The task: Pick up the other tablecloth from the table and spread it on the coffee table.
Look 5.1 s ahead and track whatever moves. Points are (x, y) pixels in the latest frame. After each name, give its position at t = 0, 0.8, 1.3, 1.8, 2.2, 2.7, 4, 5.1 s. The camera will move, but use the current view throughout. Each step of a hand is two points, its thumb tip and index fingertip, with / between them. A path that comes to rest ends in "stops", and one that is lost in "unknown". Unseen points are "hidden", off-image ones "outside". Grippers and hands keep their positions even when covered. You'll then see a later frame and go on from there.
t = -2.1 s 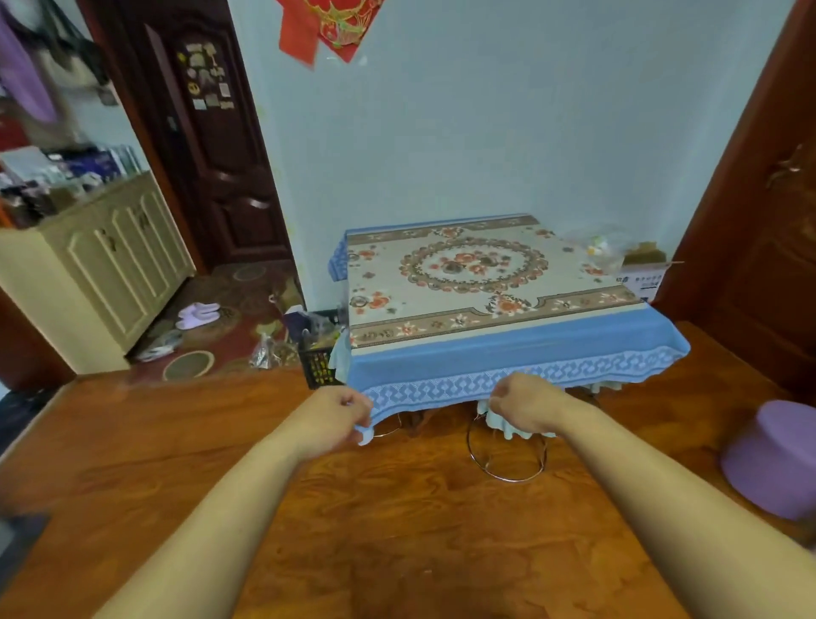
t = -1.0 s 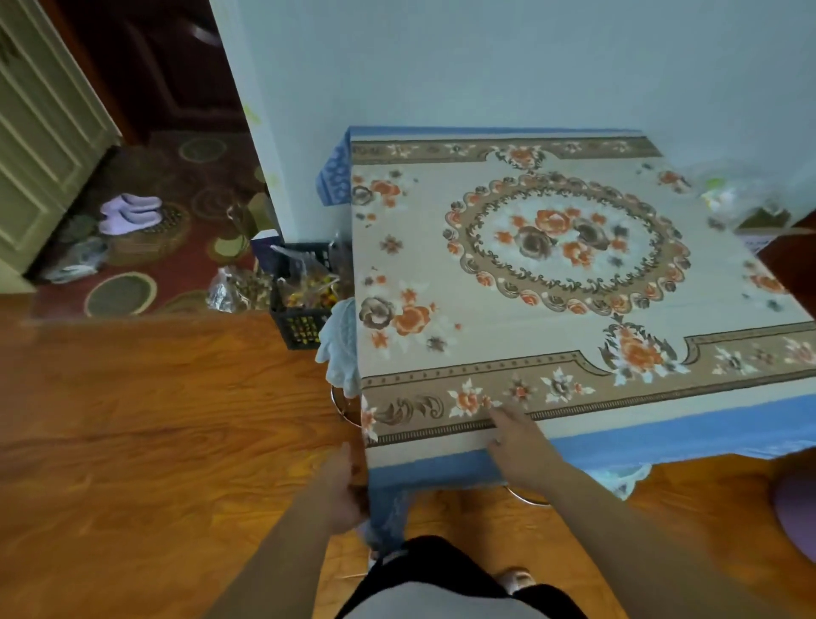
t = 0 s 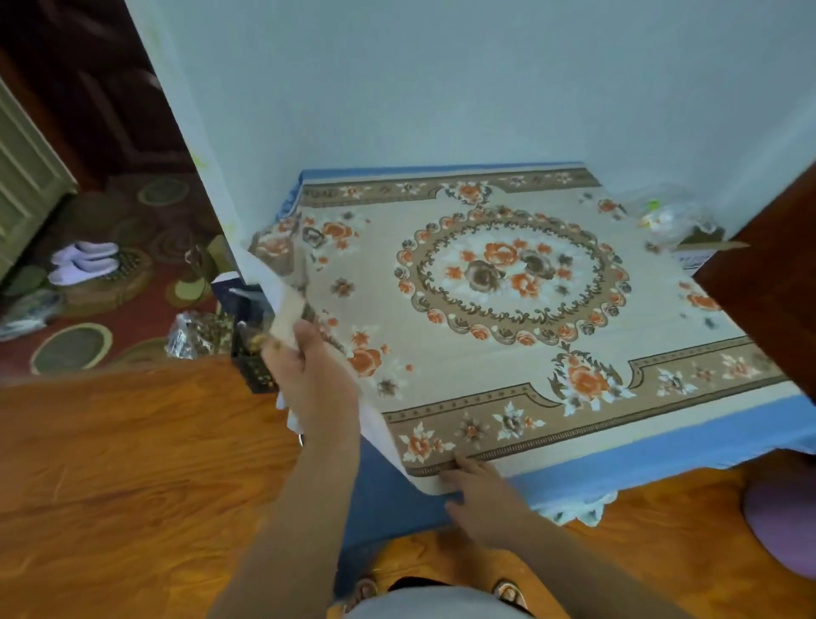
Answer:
beige floral tablecloth: (507, 274) (504, 297) (499, 294) (494, 298) (488, 333) (473, 339) (476, 339) (573, 426)
left hand: (299, 325)/(305, 327) (450, 478)/(415, 471) (448, 470)/(452, 468) (438, 493)/(433, 494) (434, 477)/(429, 474) (445, 472)/(427, 487) (449, 465)/(450, 465) outside/(510, 592)
right hand: (450, 495)/(440, 464) (737, 418)/(728, 414) (743, 378)/(735, 382) (791, 314)/(782, 308) (606, 489)/(582, 481) (660, 429)/(664, 382) (697, 468)/(663, 487) outside

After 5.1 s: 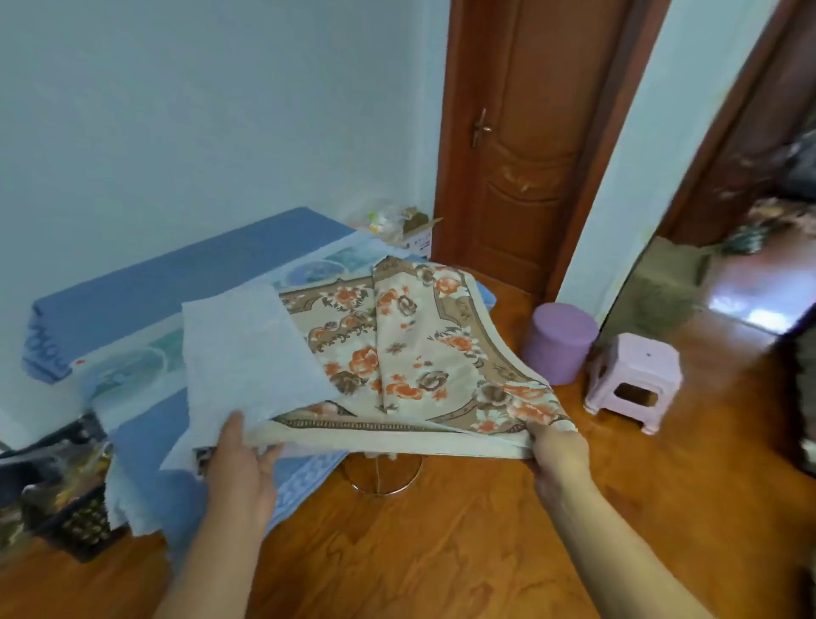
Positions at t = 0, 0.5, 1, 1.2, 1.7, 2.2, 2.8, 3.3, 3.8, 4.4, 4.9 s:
beige floral tablecloth: (363, 364) outside hidden hidden hidden hidden hidden hidden hidden hidden hidden
left hand: (244, 408)/(241, 398) outside unknown

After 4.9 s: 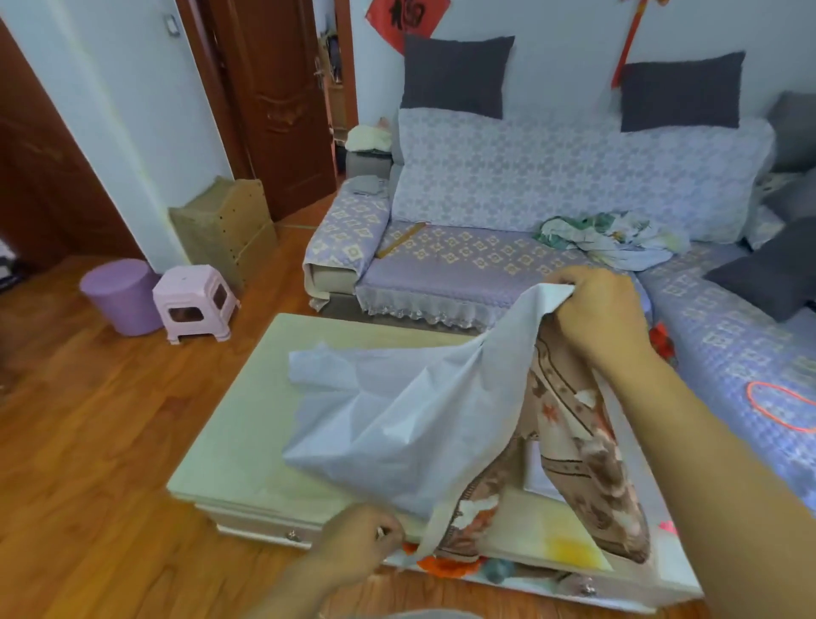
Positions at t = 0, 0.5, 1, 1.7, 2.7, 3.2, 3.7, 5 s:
beige floral tablecloth: (459, 415) (436, 407) (417, 457) (378, 351) (324, 179) (272, 446) outside hidden
left hand: (403, 543)/(407, 550) (491, 478)/(482, 489) (280, 519)/(284, 523) (283, 284)/(290, 273) outside unknown
right hand: (561, 296)/(549, 298) (514, 276)/(510, 269) (554, 598)/(533, 586) (533, 287)/(532, 282) (677, 42)/(689, 47) unknown

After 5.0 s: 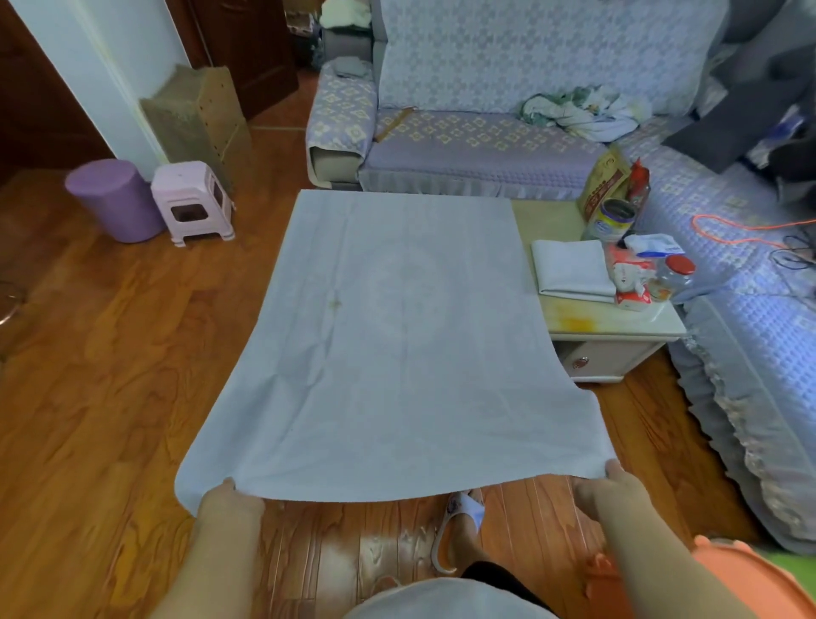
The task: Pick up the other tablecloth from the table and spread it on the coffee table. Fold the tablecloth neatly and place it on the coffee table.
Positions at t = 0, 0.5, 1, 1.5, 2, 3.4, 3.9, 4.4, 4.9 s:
beige floral tablecloth: hidden (403, 282) (411, 235) (402, 228) (400, 246) (402, 238) (406, 238) (400, 233) (400, 233)

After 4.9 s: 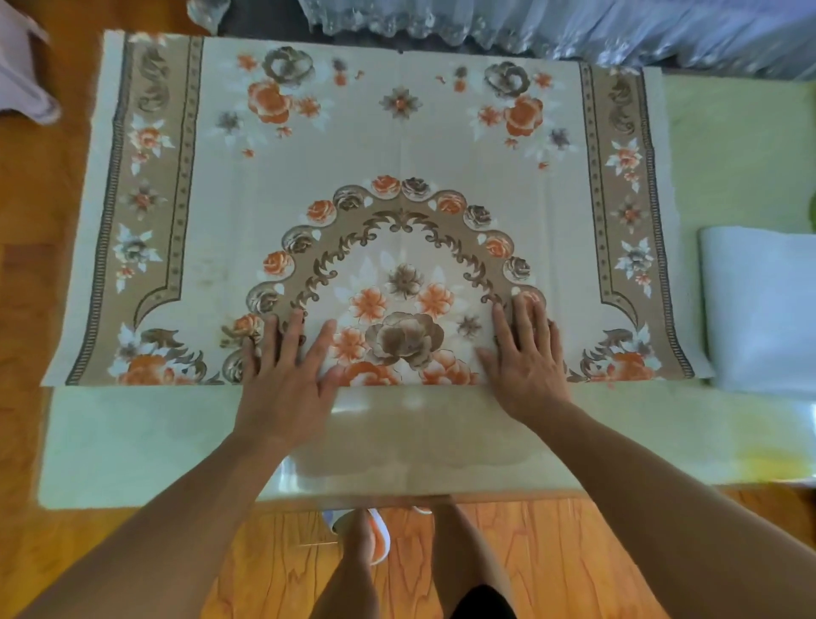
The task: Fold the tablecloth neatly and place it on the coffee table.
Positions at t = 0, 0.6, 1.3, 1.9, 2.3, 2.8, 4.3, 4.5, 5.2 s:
beige floral tablecloth: (389, 223) (389, 221) (399, 223) (397, 272) (383, 334) (374, 368) hidden (388, 382) (367, 409)
left hand: (337, 362)/(327, 318) (308, 381)/(300, 383) (255, 357)/(261, 348) (166, 478)/(173, 450) (161, 557)/(179, 525) (131, 608)/(144, 584) unknown
right hand: (484, 344)/(504, 302) (537, 370)/(561, 359) (587, 362)/(576, 365) (606, 442)/(593, 433) (599, 521)/(585, 507) (612, 561)/(597, 549) unknown

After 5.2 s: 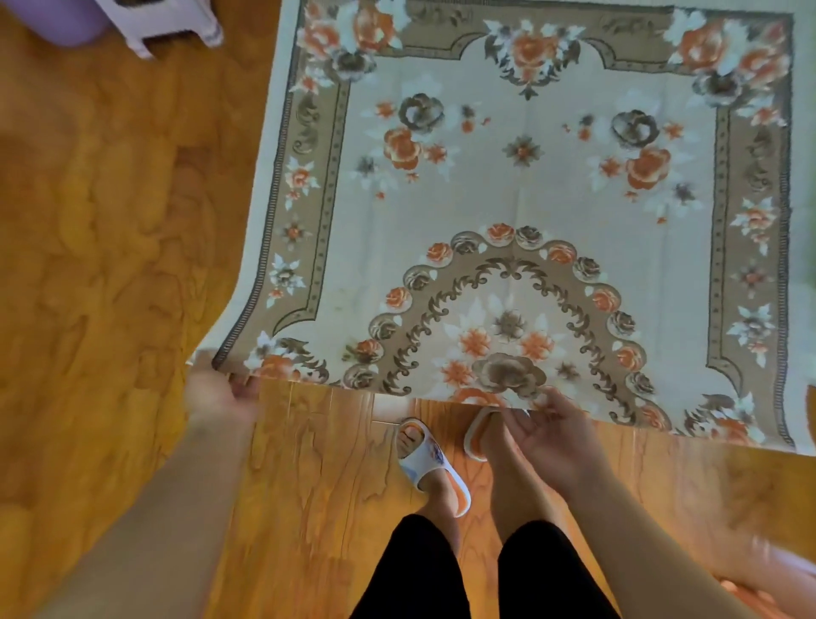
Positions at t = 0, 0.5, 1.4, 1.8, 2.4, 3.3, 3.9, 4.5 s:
beige floral tablecloth: (510, 223) (508, 213) (550, 154) (529, 167) (473, 165) (479, 165) (469, 159) (442, 131)
left hand: (220, 353)/(231, 344) (278, 360)/(284, 357) (379, 110)/(388, 111) (332, 153)/(318, 132) (305, 161)/(284, 138) (302, 168)/(284, 144) (252, 123)/(262, 123) (257, 120)/(259, 122)
right hand: (545, 390)/(537, 395) (654, 413)/(654, 411) (689, 116)/(685, 113) (485, 90)/(479, 79) (439, 101)/(455, 72) (438, 119)/(447, 89) (446, 100)/(446, 104) (428, 52)/(431, 58)

